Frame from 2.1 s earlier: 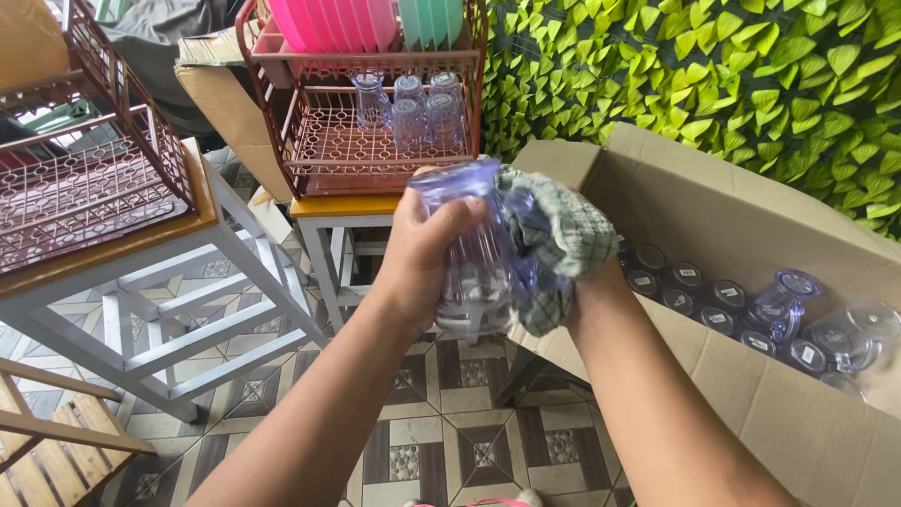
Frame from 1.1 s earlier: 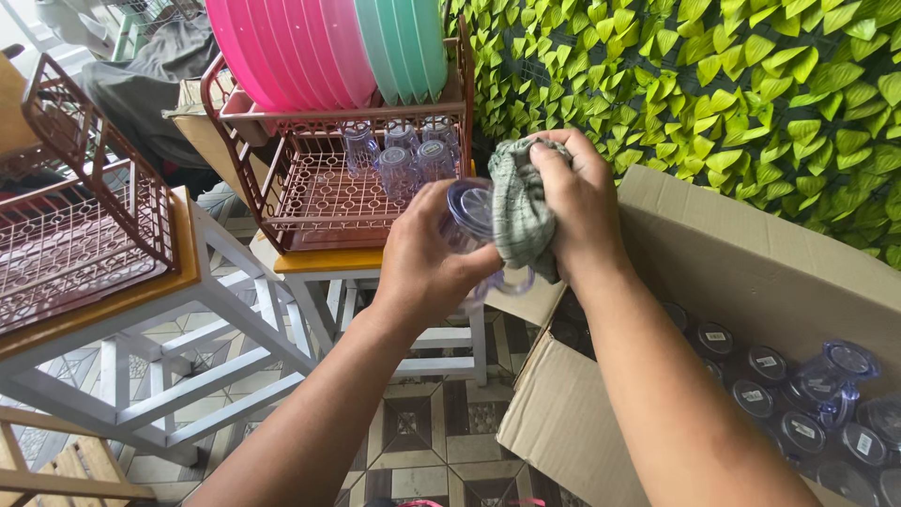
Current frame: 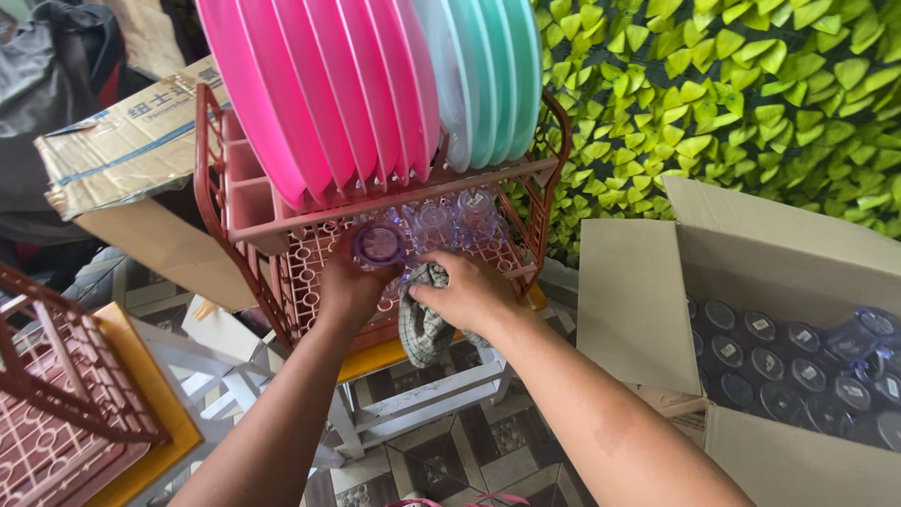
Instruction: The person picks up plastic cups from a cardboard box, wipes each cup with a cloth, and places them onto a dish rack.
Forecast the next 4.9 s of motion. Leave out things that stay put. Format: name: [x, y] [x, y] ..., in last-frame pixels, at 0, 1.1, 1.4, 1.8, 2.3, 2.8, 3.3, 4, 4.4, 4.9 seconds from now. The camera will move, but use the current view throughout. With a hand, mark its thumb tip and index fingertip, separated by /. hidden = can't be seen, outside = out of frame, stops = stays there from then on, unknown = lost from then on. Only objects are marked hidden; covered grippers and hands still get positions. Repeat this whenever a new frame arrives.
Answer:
green checkered cloth: [422, 318] [529, 263] [846, 312] outside outside outside outside outside outside outside
clear purple plastic mug: [860, 338] [860, 338] [860, 338] [860, 338] [860, 338] [833, 350] [895, 352] outside outside outside
left hand: [403, 267]/[375, 227] [495, 225]/[522, 215] [762, 296]/[814, 303] outside [856, 378]/[825, 335] [858, 365]/[804, 315] outside/[890, 303] outside outside outside
right hand: [413, 291]/[426, 256] [541, 253]/[546, 210] [841, 321]/[883, 282] outside outside outside outside outside outside outside

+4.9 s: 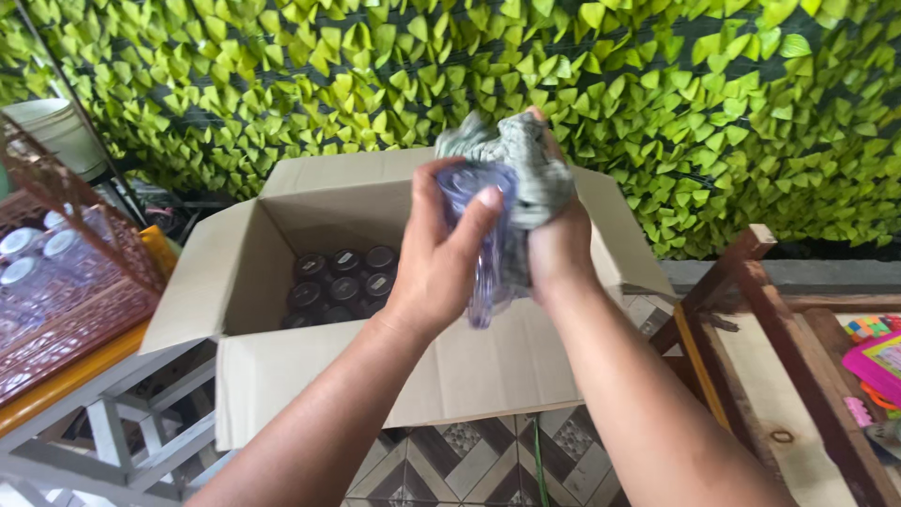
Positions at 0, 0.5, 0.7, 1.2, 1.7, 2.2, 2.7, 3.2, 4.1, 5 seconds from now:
green checkered cloth: [525, 172] [385, 212] [325, 220] [353, 239] [433, 219] [422, 186] [443, 171] [441, 168] [501, 115] [394, 144]
clear purple plastic mug: [479, 232] [311, 271] [284, 261] [341, 296] [408, 271] [420, 255] [401, 225] [402, 207] [442, 196] [378, 165]
left hand: [492, 195]/[460, 160] [308, 235]/[308, 196] [284, 217]/[274, 186] [366, 269]/[366, 229] [441, 270]/[398, 210] [464, 264]/[403, 187] [424, 218]/[381, 174] [390, 180]/[380, 133] [448, 177]/[433, 166] [361, 143]/[368, 132]
right hand: [531, 152]/[528, 117] [367, 173]/[388, 161] [320, 206]/[366, 156] [365, 218]/[355, 174] [427, 179]/[411, 156] [429, 149]/[403, 138] [444, 144]/[458, 108] [432, 156]/[447, 107] [512, 135]/[537, 74] [394, 188]/[401, 122]

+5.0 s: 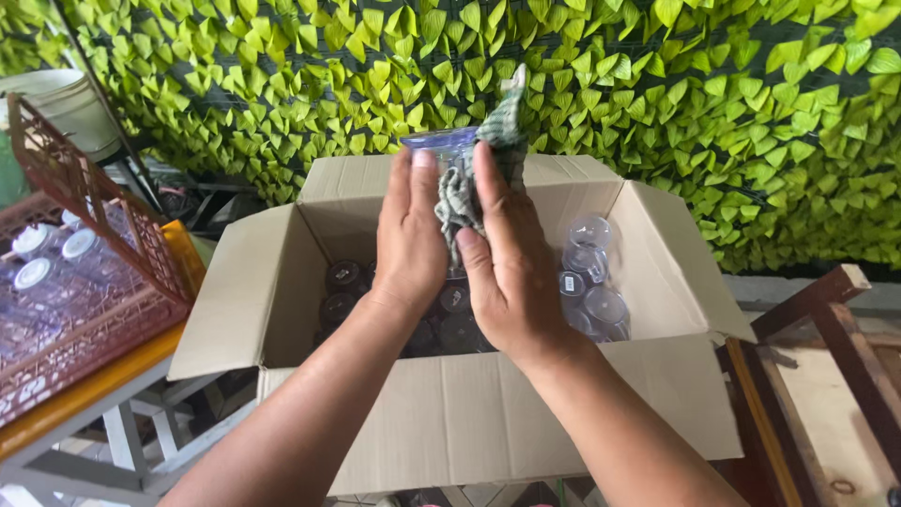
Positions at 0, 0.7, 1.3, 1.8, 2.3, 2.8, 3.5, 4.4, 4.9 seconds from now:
green checkered cloth: [481, 169] [407, 160] [518, 178] [509, 225] [486, 230] [478, 222] [462, 223] [477, 216] [476, 213]
clear purple plastic mug: [443, 183] [392, 154] [451, 210] [432, 224] [420, 217] [383, 210] [381, 201] [416, 179] [408, 202]
left hand: [428, 158]/[430, 140] [384, 126]/[404, 121] [466, 186]/[450, 139] [462, 228]/[419, 146] [450, 215]/[417, 155] [353, 174]/[388, 176] [346, 160]/[399, 166] [373, 157]/[409, 109] [421, 183]/[388, 157]
right hand: [473, 220]/[498, 143] [404, 222]/[412, 152] [503, 184]/[493, 96] [490, 198]/[476, 178] [456, 210]/[470, 88] [486, 219]/[523, 141] [460, 233]/[478, 152] [469, 210]/[458, 192] [457, 227]/[456, 202]

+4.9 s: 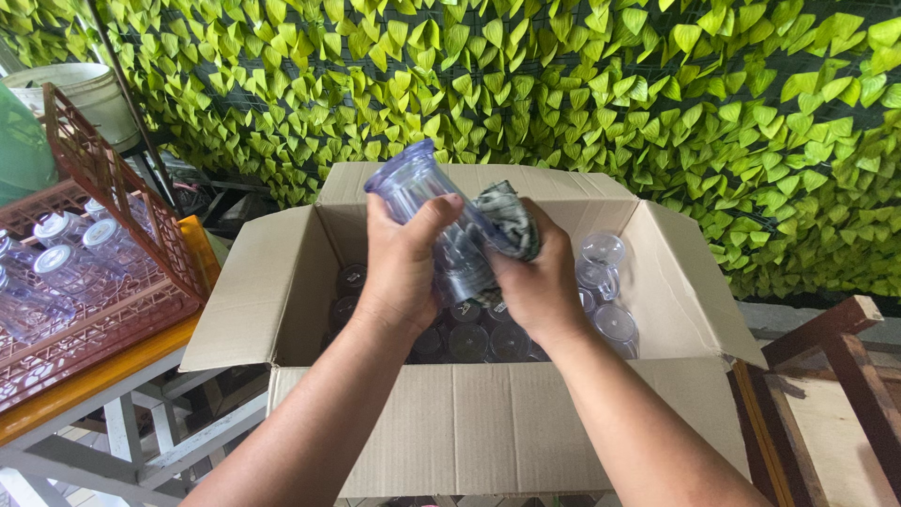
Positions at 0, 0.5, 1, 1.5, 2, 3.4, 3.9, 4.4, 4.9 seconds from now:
green checkered cloth: [501, 232] [498, 210] [521, 224] [560, 246] [633, 303] [517, 236] [491, 245] [553, 246] [557, 264]
clear purple plastic mug: [436, 218] [428, 205] [451, 195] [506, 208] [562, 220] [470, 268] [457, 223] [511, 230] [510, 272]
left hand: [453, 200]/[419, 172] [449, 168]/[409, 149] [434, 174]/[430, 153] [472, 134]/[502, 129] [561, 230]/[527, 174] [465, 274]/[437, 239] [451, 215]/[425, 191] [522, 243]/[466, 199] [519, 259]/[497, 227]
right hand: [482, 246]/[482, 220] [501, 220]/[515, 194] [507, 224]/[511, 206] [543, 237]/[538, 225] [648, 305]/[637, 234] [545, 198]/[497, 196] [504, 225]/[479, 198] [558, 242]/[536, 198] [574, 231]/[523, 219]

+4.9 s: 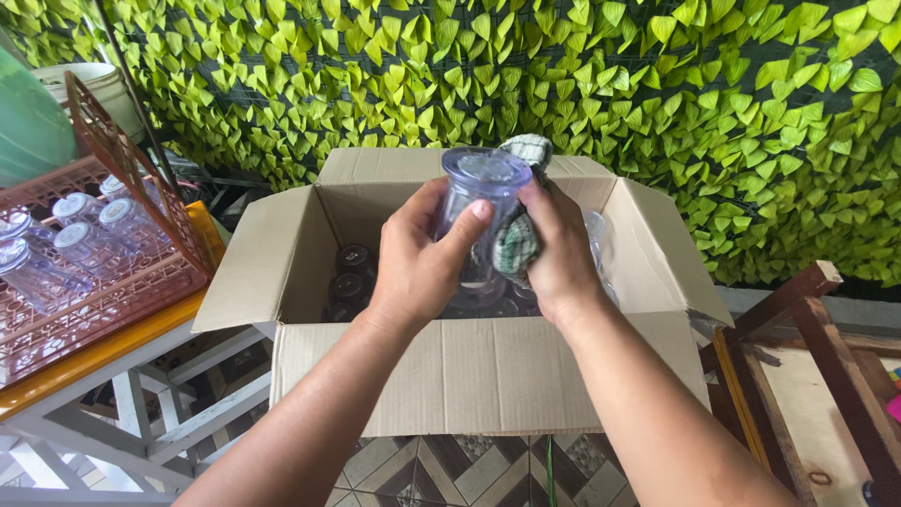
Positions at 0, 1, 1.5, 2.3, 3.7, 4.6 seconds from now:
green checkered cloth: [521, 214] [501, 232] [501, 169] [470, 226] [462, 222] [421, 246]
clear purple plastic mug: [480, 223] [449, 228] [454, 210] [443, 217] [431, 185] [384, 212]
left hand: [486, 207]/[469, 185] [457, 191]/[447, 174] [485, 207]/[434, 159] [471, 234]/[411, 170] [408, 151]/[398, 137] [342, 174]/[342, 171]
right hand: [531, 180]/[492, 178] [503, 214]/[505, 185] [521, 154]/[490, 137] [454, 185]/[442, 151] [475, 179]/[463, 146] [421, 160]/[400, 175]

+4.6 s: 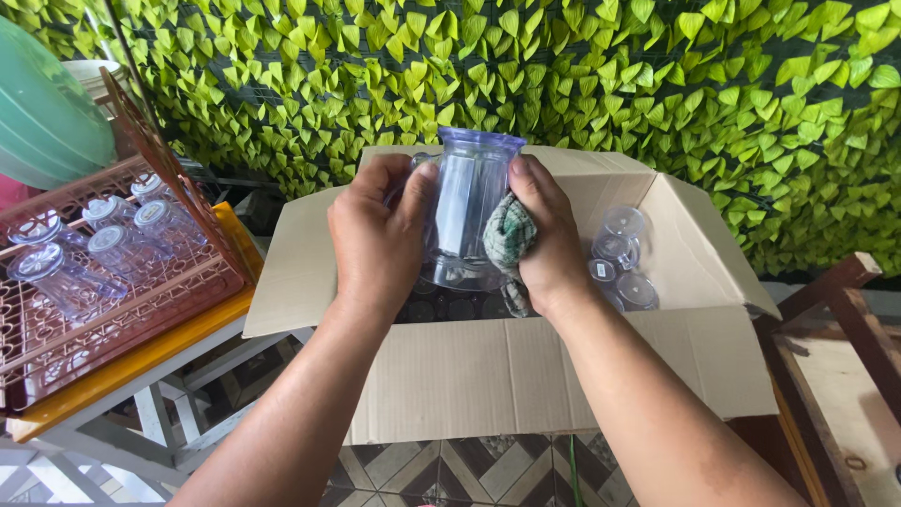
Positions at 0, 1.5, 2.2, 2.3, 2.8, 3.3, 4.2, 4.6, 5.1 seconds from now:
green checkered cloth: [510, 242] [488, 235] [337, 221] [310, 201] [209, 190] [328, 176] [291, 188] [231, 216] [163, 241]
clear purple plastic mug: [469, 208] [393, 207] [323, 193] [303, 184] [206, 163] [327, 165] [281, 184] [218, 200] [14, 180]
left hand: [431, 170]/[420, 168] [346, 179]/[394, 162] [302, 162]/[322, 160] [275, 149]/[315, 155] [150, 134]/[240, 139] [279, 164]/[281, 172] [189, 161]/[274, 142] [166, 158]/[231, 162] outside/[37, 156]
right hand: [517, 155]/[485, 171] [461, 273]/[481, 205] [352, 246]/[316, 188] [318, 231]/[317, 184] [225, 239]/[198, 174] [336, 196]/[320, 153] [290, 215]/[270, 166] [237, 235]/[195, 178] [213, 268]/[189, 227]

